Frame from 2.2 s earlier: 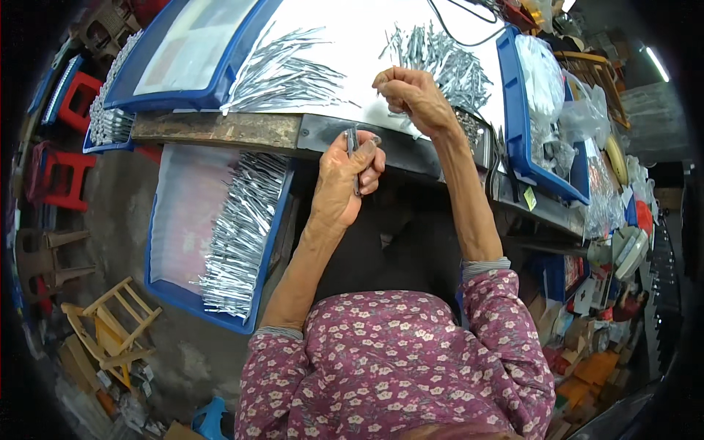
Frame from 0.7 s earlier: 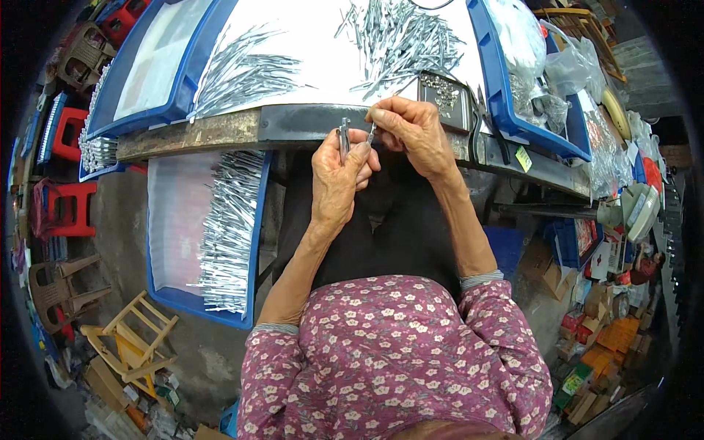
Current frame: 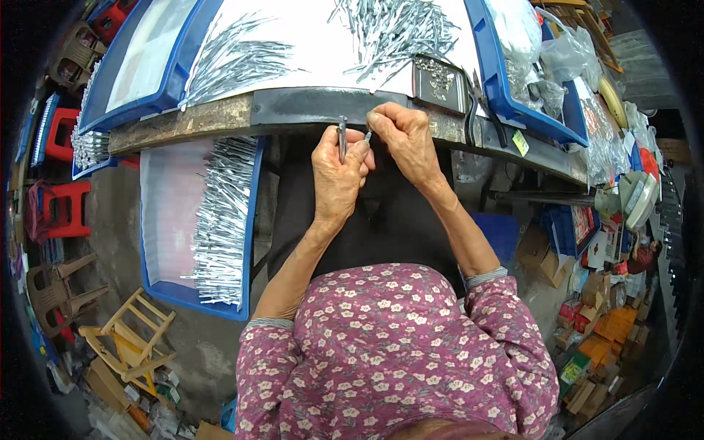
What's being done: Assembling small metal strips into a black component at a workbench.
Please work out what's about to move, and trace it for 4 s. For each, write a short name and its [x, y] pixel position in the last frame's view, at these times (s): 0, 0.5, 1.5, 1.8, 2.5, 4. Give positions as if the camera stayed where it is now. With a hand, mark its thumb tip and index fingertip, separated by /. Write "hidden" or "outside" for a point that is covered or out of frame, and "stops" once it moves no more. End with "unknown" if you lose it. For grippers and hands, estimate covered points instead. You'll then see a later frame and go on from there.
silver metal strip: [367, 137] [368, 151] [370, 144] [376, 155] [349, 21] hidden
silver metal strip: [342, 139] [345, 160] [349, 151] [353, 160] hidden [285, 67]
left hand: [366, 141]/[362, 143] [364, 161]/[363, 160] [367, 153]/[366, 153] [369, 159]/[369, 160] [353, 52]/[351, 42] [301, 62]/[302, 58]
right hand: [373, 115]/[372, 125] [393, 158]/[384, 163] [388, 164]/[381, 168] [392, 170]/[384, 175] [404, 141]/[395, 145] [309, 29]/[315, 31]

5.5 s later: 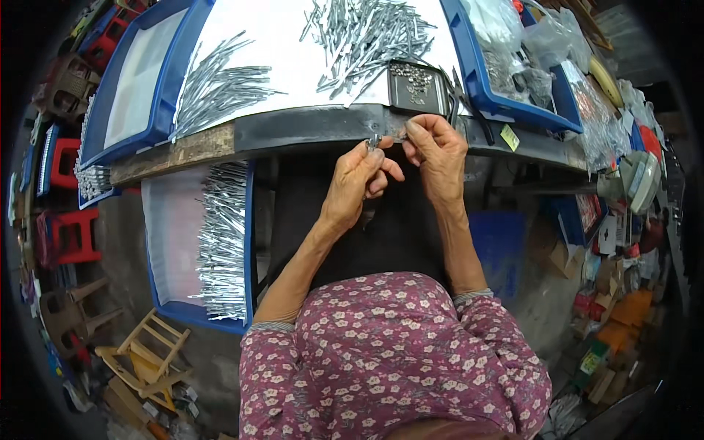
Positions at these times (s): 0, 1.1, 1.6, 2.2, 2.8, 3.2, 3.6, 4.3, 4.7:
silver metal strip: [376, 142] [391, 151] [389, 151] [389, 154] [386, 157] [365, 159] [365, 161] [366, 155] [358, 147]
silver metal strip: [370, 146] [373, 159] [371, 158] [372, 161] [368, 164] [349, 175] [354, 176] [355, 170] [343, 159]
left hand: [378, 151]/[393, 143] [392, 163]/[387, 161] [391, 164]/[382, 162] [390, 166]/[383, 166] [388, 167]/[382, 169] [368, 175]/[366, 180] [372, 175]/[371, 180] [373, 166]/[374, 173] [355, 157]/[359, 165]
right hand: [414, 125]/[409, 126] [401, 128]/[398, 126] [401, 128]/[398, 127] [400, 129]/[398, 129] [391, 136]/[392, 138] [381, 151]/[375, 148] [395, 151]/[388, 147] [388, 156]/[381, 152] [397, 157]/[389, 153]

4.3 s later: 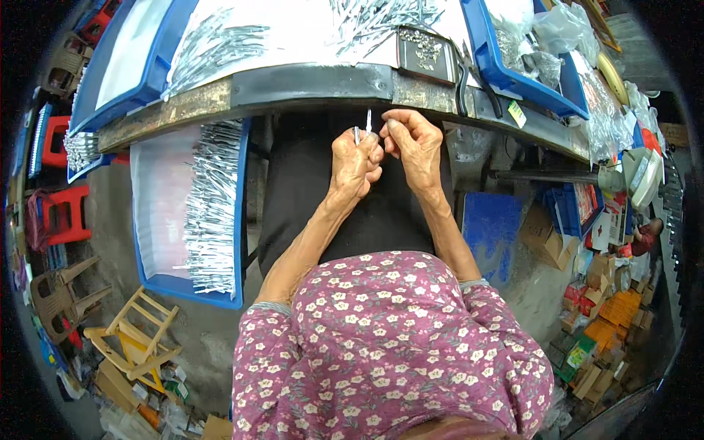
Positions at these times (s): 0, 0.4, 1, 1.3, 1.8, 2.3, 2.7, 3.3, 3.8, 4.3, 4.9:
silver metal strip: [356, 136] [346, 122] hidden hidden hidden hidden hidden hidden [342, 50] [389, 90] [397, 105]
left hand: [375, 133]/[376, 141] [359, 120]/[362, 129] [333, 18]/[330, 16] [328, 44]/[329, 36] [311, 45]/[308, 36] [319, 46]/[314, 38] [314, 45]/[312, 38] [316, 37]/[307, 30] [344, 59]/[342, 63] [385, 95]/[392, 100] [384, 102]/[398, 109]
right hand: [392, 122]/[385, 118] [401, 124]/[394, 119] [389, 64]/[378, 64] [267, 1]/[265, 5] [241, 17]/[230, 25] [235, 23]/[234, 26] [247, 19]/[250, 18] [285, 1]/[284, 1] [352, 23]/[346, 27] [408, 65]/[400, 69] [413, 77]/[405, 83]

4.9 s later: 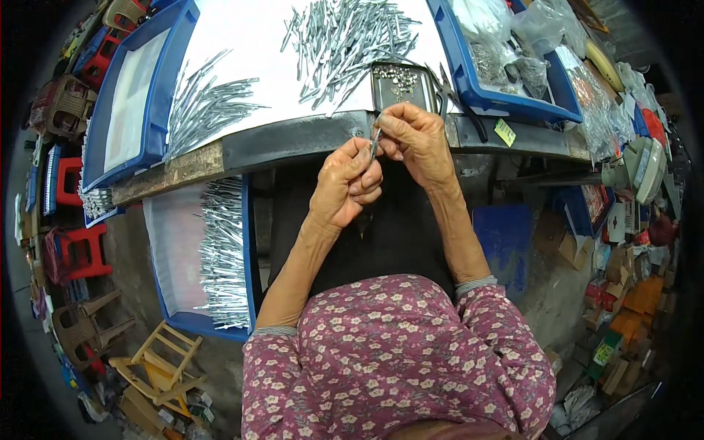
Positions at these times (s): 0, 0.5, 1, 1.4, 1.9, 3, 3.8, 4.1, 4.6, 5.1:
silver metal strip: [374, 147] [375, 149] [377, 154] [381, 174] [365, 184] [356, 163] [300, 72] hidden hidden hidden
left hand: [361, 146]/[376, 150] [365, 152]/[379, 151] [370, 154]/[378, 161] [376, 175]/[382, 177] [367, 190]/[372, 192] [358, 172]/[367, 182] [310, 97]/[313, 84] [301, 72]/[305, 57] [295, 54]/[292, 45] [301, 39]/[293, 31]
right hand: [385, 117]/[380, 123] [385, 119]/[380, 126] [379, 130]/[377, 139] [387, 147]/[385, 157] [368, 166]/[365, 175] [364, 161]/[355, 168] [413, 90]/[412, 86] [397, 86]/[400, 83] [399, 95]/[404, 86] [412, 85]/[418, 85]

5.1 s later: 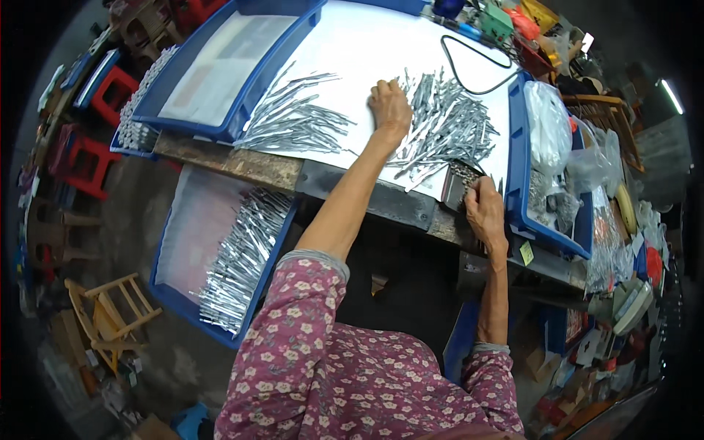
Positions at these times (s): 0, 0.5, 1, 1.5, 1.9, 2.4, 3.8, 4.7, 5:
silver metal strip: hidden hidden hidden hidden hidden hidden hidden [394, 126] [430, 153]
left hand: [398, 101]/[394, 89] [361, 103]/[365, 95] [333, 121]/[342, 112] [343, 118]/[360, 106] [334, 113]/[344, 103] [332, 108]/[347, 103] [361, 101]/[358, 93] [398, 121]/[405, 114] [429, 162]/[436, 157]

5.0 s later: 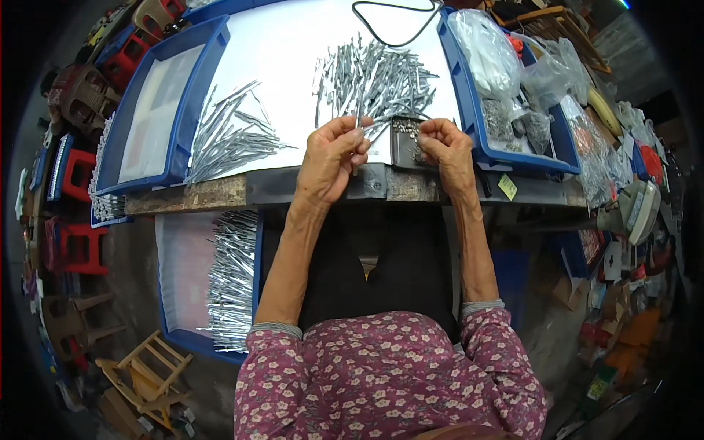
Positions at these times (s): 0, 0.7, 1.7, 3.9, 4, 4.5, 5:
silver metal strip: [359, 121] [391, 149] [392, 156] [391, 162] [393, 159] [384, 157] [384, 156]
left hand: [359, 130]/[368, 122] [381, 160]/[385, 154] [387, 165]/[384, 164] [383, 170]/[384, 163] [382, 170]/[384, 163] [373, 170]/[377, 166] [374, 170]/[376, 167]
right hand: [421, 137]/[421, 132] [399, 153]/[400, 147] [401, 159]/[404, 157] [401, 147]/[393, 155] [407, 144]/[399, 152] [428, 136]/[428, 132] [415, 132]/[417, 130]

